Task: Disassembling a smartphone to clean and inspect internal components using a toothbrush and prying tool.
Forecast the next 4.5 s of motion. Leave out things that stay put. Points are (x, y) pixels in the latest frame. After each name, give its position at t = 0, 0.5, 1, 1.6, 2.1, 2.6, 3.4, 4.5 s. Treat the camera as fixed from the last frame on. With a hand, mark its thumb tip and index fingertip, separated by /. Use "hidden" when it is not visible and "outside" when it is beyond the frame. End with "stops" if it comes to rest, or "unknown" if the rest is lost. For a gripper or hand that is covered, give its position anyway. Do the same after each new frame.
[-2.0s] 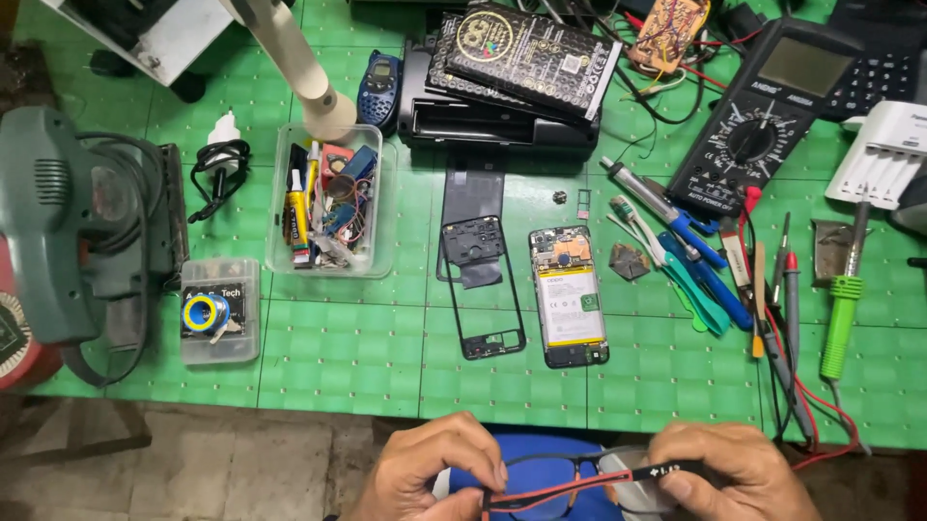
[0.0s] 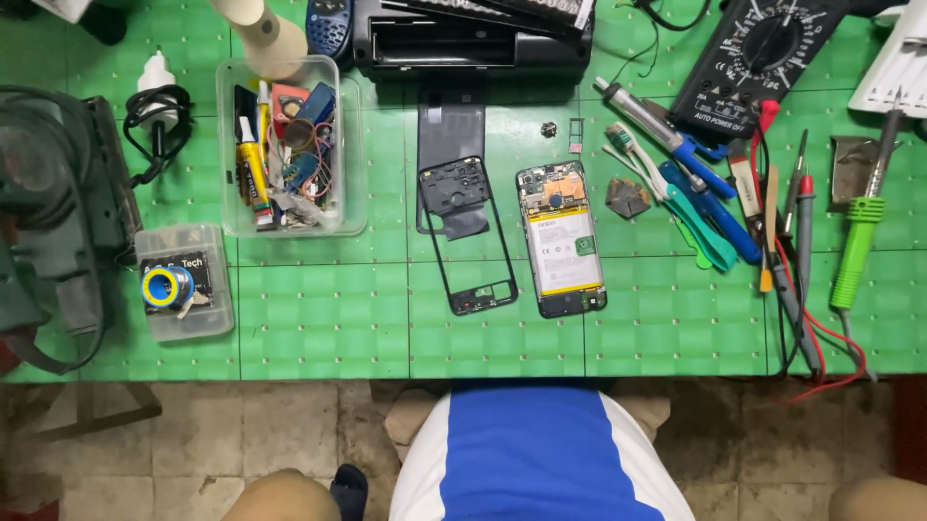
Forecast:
opened smartphone with exposed battery: (561, 239) (561, 239) (561, 239) (555, 233) (546, 221) (548, 235) (534, 247) (535, 238)
black phone midframe: (468, 236) (468, 236) (468, 236) (443, 233) (417, 237) stops
small round fingerprint sensor: (555, 201) (555, 201) (555, 201) (550, 193) (542, 179) (542, 191) (537, 208) (542, 201)

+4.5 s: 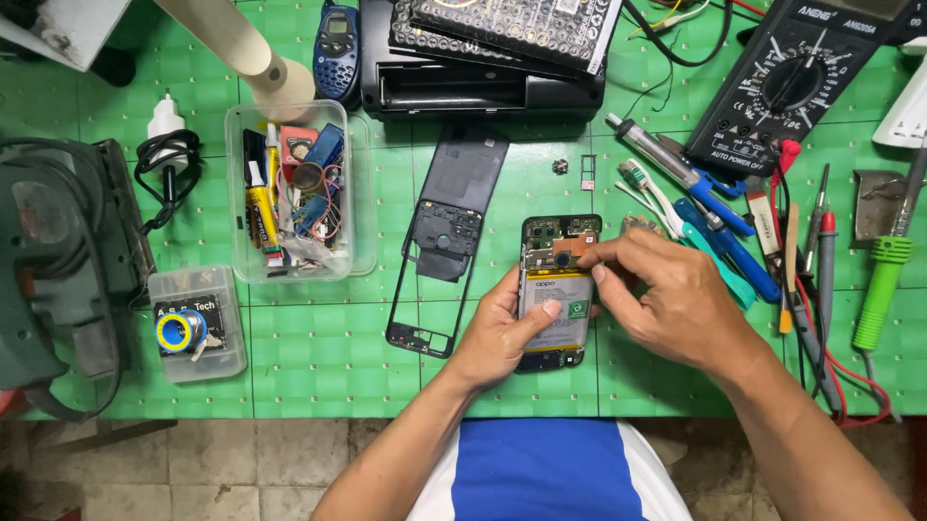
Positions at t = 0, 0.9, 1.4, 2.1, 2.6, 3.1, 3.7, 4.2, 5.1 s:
opened smartphone with exposed battery: (556, 294) (550, 294) (551, 298) (544, 306) (533, 305) (523, 309) (525, 306) (518, 314) (516, 320)
small round fingerprint sensor: (563, 259) (560, 256) hidden hidden hidden hidden hidden (583, 259) (590, 262)
left hand: (566, 306)/(572, 270) (555, 305)/(556, 267) (556, 308)/(561, 269) (558, 311)/(565, 272) (556, 316)/(560, 269) (559, 312)/(565, 282) (555, 312)/(562, 274) (562, 316)/(566, 267) (528, 318)/(529, 287)
right hand: (597, 269)/(582, 264) (580, 285)/(562, 279) (570, 287)/(552, 275) (546, 264)/(548, 263) (539, 264)/(544, 261) (538, 272)/(543, 261) (545, 262)/(548, 256) (599, 241)/(597, 246) (603, 286)/(590, 279)

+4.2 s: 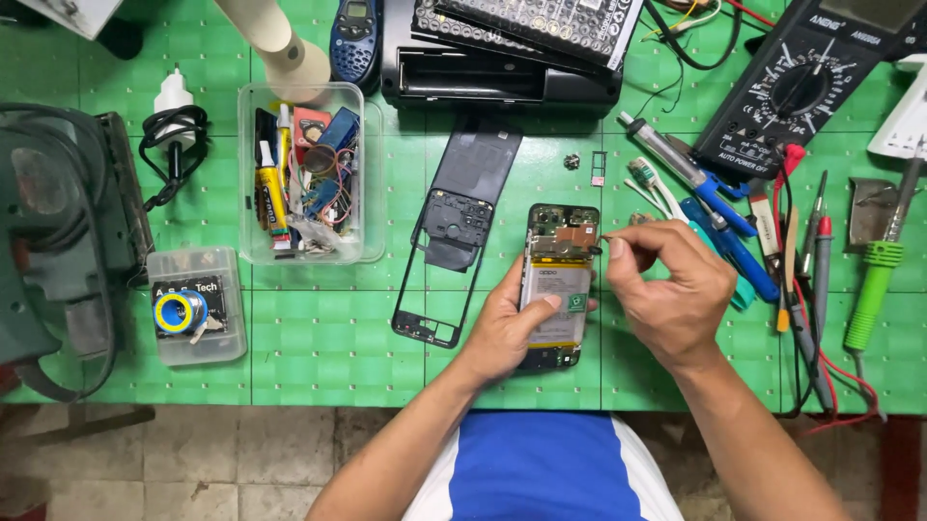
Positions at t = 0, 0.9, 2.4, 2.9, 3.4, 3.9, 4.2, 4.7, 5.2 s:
opened smartphone with exposed battery: (558, 288) (533, 299) stops
left hand: (574, 305)/(578, 258) (541, 306)/(542, 276) (543, 307)/(550, 278) stops
right hand: (613, 232)/(611, 237) (613, 278)/(601, 271) (613, 275)/(592, 244) (614, 274)/(592, 246) (622, 267)/(592, 245) (624, 266)/(593, 246) (622, 268)/(593, 246) (617, 271)/(589, 247) (612, 266)/(594, 235)

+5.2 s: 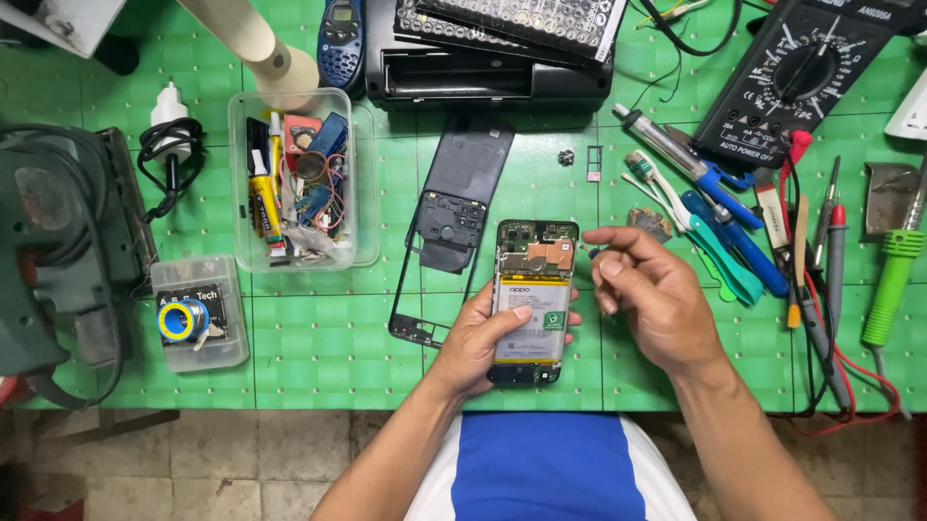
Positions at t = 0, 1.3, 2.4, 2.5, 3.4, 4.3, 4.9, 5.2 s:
right hand: (607, 265)/(590, 233) (596, 249)/(588, 232) (592, 251)/(585, 241) (591, 250)/(585, 242) (585, 253)/(584, 240) (587, 250)/(582, 248) (589, 253)/(585, 242) (595, 258)/(586, 235)

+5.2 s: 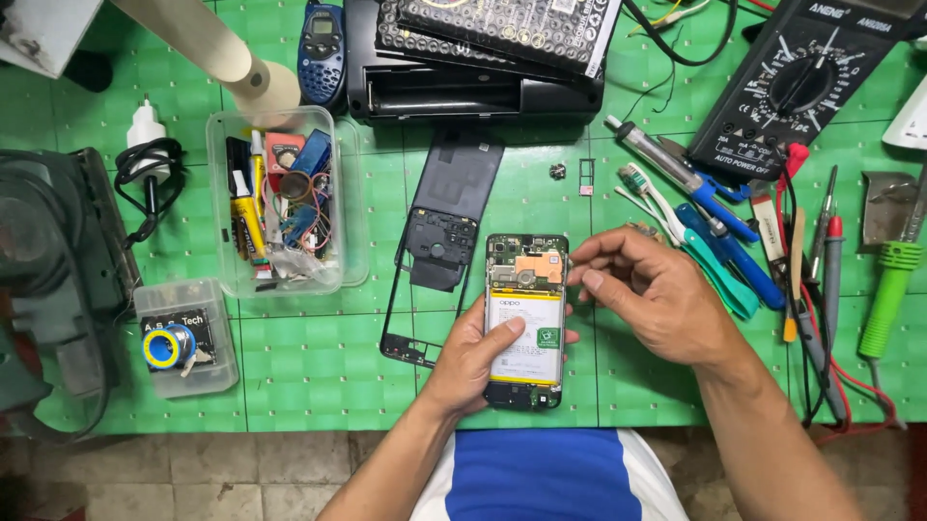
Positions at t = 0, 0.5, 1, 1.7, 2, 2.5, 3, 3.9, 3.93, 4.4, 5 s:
slim metal tweezers: (769, 232) (769, 232) (769, 232) (769, 232) (769, 232) (769, 232) (752, 255) (716, 304) (712, 301) (667, 239) (625, 236)
teal and white toothbrush: (684, 237) (684, 237) (684, 237) (684, 237) (684, 237) (687, 251) (676, 250) (658, 214) stops
right hand: (587, 278)/(578, 254) (578, 311)/(545, 285) (580, 320)/(551, 294) (739, 317)/(737, 299) (730, 307)/(740, 293) (730, 288)/(732, 274) (706, 255)/(715, 250) (704, 296)/(715, 272) (702, 292)/(710, 273) (673, 237)/(678, 230) (631, 230)/(636, 226)

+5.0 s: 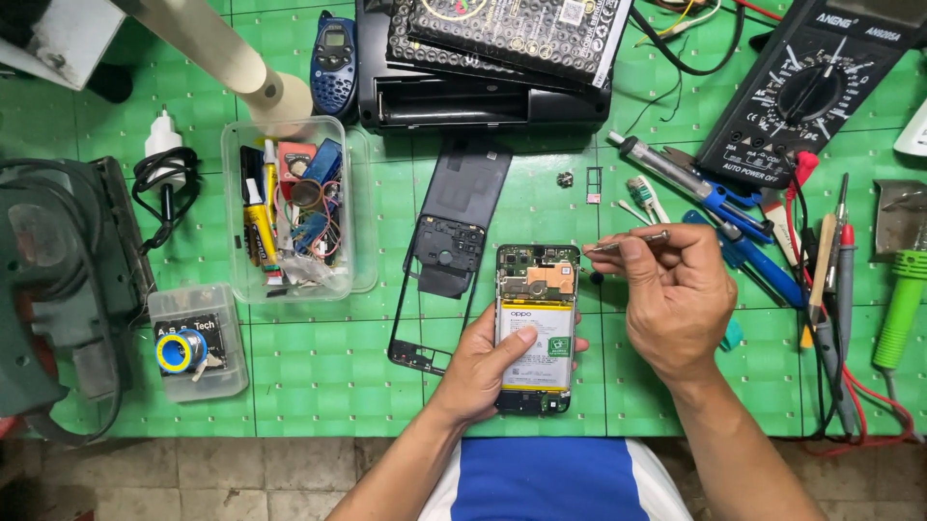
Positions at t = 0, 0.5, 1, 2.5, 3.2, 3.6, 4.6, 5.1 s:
slim metal tweezers: (630, 243) (625, 251) (630, 249) (638, 261) (625, 278) (621, 273) (623, 270) (628, 256)
right hand: (636, 237)/(641, 233) (624, 242)/(634, 250) (635, 240)/(637, 244) (635, 254)/(646, 254) (638, 271)/(644, 271) (635, 266)/(639, 265) (619, 264)/(634, 271) (644, 249)/(646, 250)

